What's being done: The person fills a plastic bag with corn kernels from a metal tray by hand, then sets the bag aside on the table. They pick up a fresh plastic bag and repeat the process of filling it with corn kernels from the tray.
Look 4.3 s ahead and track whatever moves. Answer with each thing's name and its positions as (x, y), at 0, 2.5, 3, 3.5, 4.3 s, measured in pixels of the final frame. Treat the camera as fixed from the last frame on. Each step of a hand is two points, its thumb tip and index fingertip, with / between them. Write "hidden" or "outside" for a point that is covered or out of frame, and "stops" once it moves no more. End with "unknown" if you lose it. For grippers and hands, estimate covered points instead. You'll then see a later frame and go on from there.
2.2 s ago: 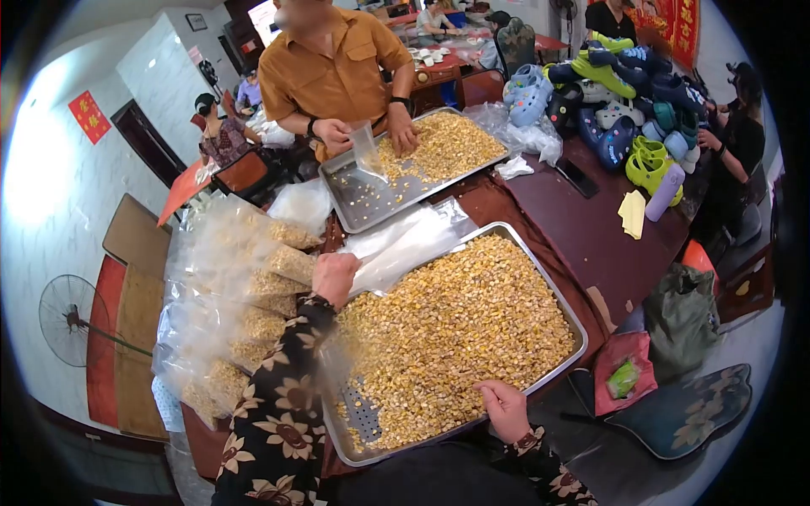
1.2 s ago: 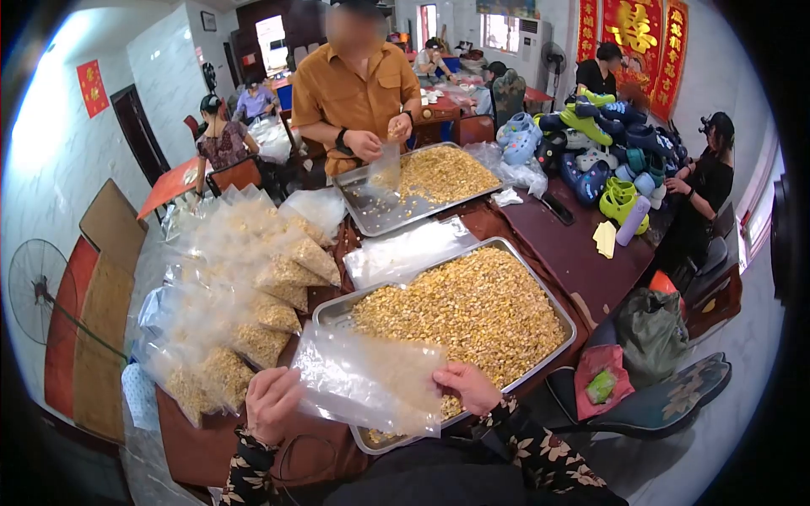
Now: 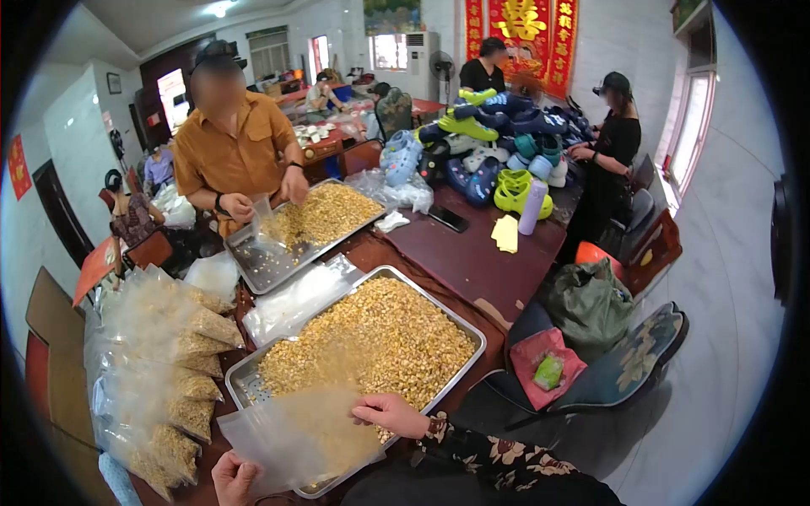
clear plastic bag: (301, 438) hidden hidden hidden (241, 463)

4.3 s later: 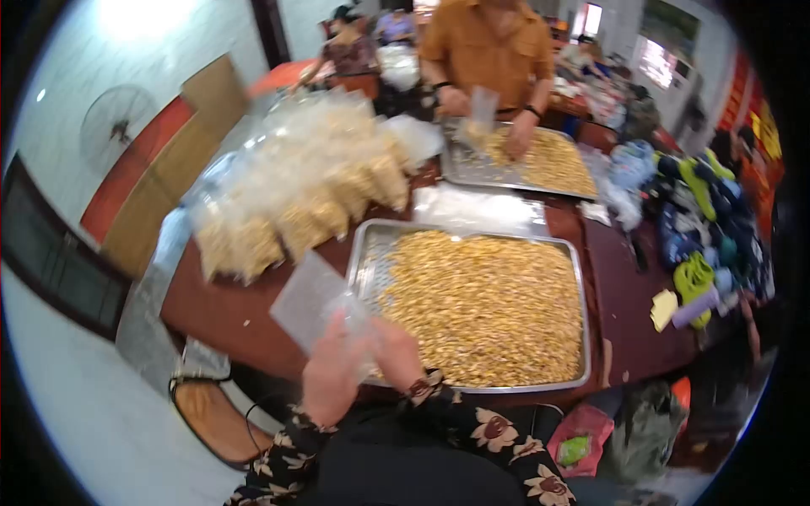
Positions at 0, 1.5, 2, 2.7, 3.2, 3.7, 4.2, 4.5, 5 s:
clear plastic bag: (319, 306) (310, 299) (340, 309) (378, 315) stops
left hand: (345, 361)/(358, 338) (318, 329)/(328, 294) (369, 342)/(378, 306) (414, 352)/(418, 317) (406, 347)/(412, 311) (409, 339)/(414, 300) (412, 342)/(415, 298) unknown
right hand: (369, 341)/(364, 323) (383, 367)/(373, 364) (445, 327)/(438, 316) (423, 317)/(420, 318) (415, 330)/(413, 315) (417, 331)/(413, 318) (458, 351)/(472, 313) (473, 324)/(478, 313) (421, 319)/(425, 308)

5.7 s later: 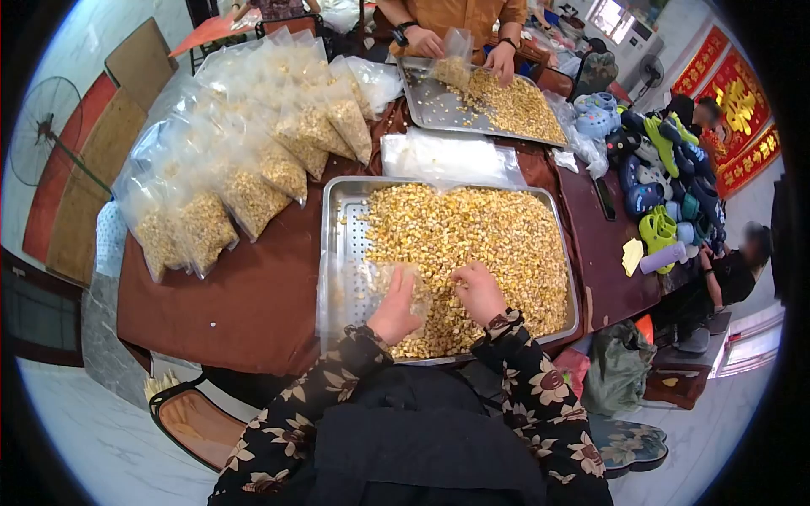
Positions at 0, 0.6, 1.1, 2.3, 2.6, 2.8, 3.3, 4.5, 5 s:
left hand: (412, 317)/(408, 270) (415, 320)/(408, 271) (414, 318)/(408, 271) (413, 318)/(407, 271) (413, 318)/(407, 271) (414, 319)/(409, 272) (413, 319)/(407, 271) (409, 318)/(401, 263) (397, 326)/(388, 260)
right hand: (458, 290)/(455, 276) (429, 296)/(421, 283) (458, 327)/(469, 279) (446, 306)/(436, 270) (458, 294)/(457, 283) (458, 285)/(458, 280) (437, 299)/(433, 277) (424, 290)/(425, 280) (433, 297)/(420, 275)

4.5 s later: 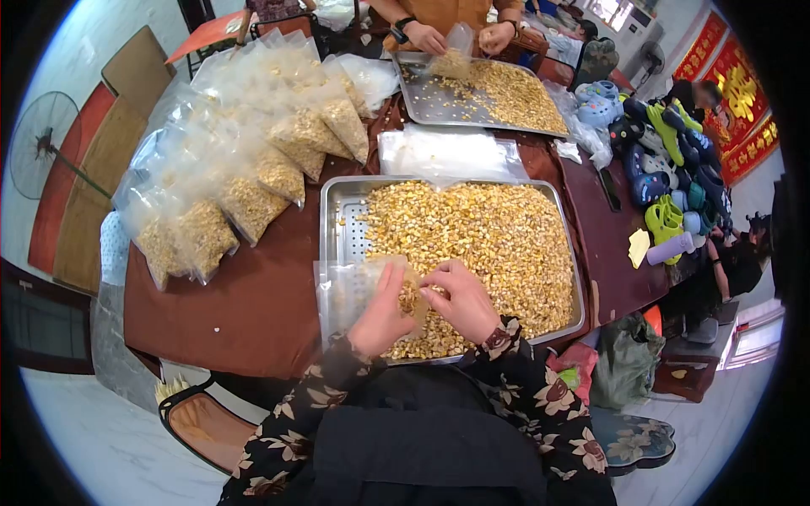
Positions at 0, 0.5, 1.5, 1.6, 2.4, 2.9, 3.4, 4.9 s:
clear plastic bag: (359, 296) (361, 302) (373, 299) (375, 297) (377, 300) (373, 303) (372, 300) (377, 294)
left hand: (409, 320)/(399, 265) (393, 331)/(382, 264) (415, 313)/(433, 279) (415, 314)/(434, 285) (430, 314)/(429, 273) (434, 311)/(430, 265) (435, 312)/(417, 265) (433, 315)/(417, 263)
right hand: (422, 293)/(422, 282) (429, 300)/(416, 278) (415, 218)/(409, 204) (406, 214)/(400, 198) (463, 249)/(457, 236) (427, 278)/(423, 277) (428, 303)/(420, 290) (437, 278)/(428, 272)

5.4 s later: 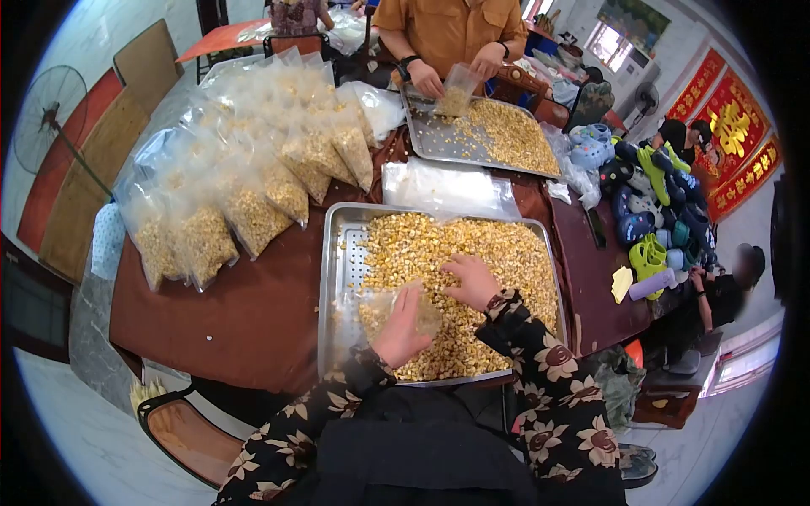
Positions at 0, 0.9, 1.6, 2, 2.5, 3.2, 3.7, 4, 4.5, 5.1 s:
right hand: (446, 292)/(441, 270) (445, 305)/(440, 300) (468, 302)/(465, 287) (464, 318)/(463, 299) (440, 312)/(433, 305) (452, 323)/(441, 301) (458, 302)/(455, 298) (433, 316)/(425, 307) (438, 306)/(420, 289) (466, 310)/(462, 304)

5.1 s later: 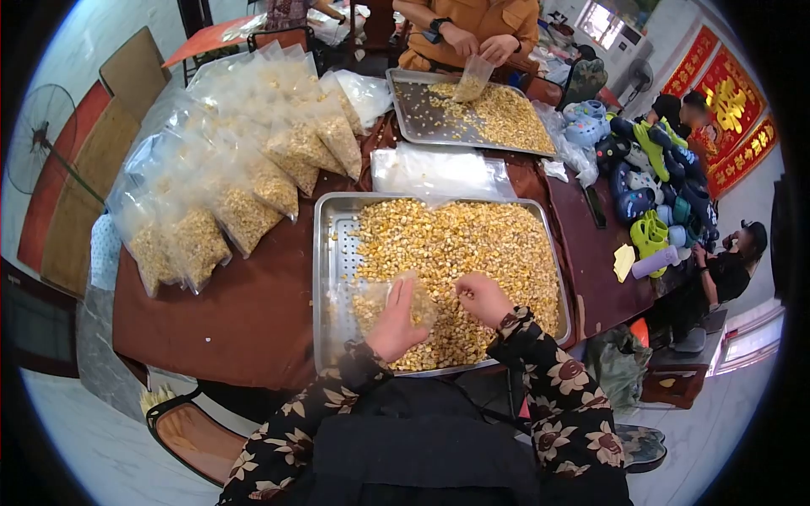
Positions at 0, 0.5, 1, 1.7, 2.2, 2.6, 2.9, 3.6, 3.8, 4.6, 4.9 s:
right hand: (462, 296)/(458, 291) (430, 304)/(426, 294) (466, 333)/(453, 297) (436, 303)/(433, 296) (420, 314)/(415, 306) (442, 308)/(430, 292) (451, 323)/(440, 306) (460, 305)/(460, 295) (455, 297)/(456, 290) (454, 323)/(456, 300) (468, 344)/(477, 305)

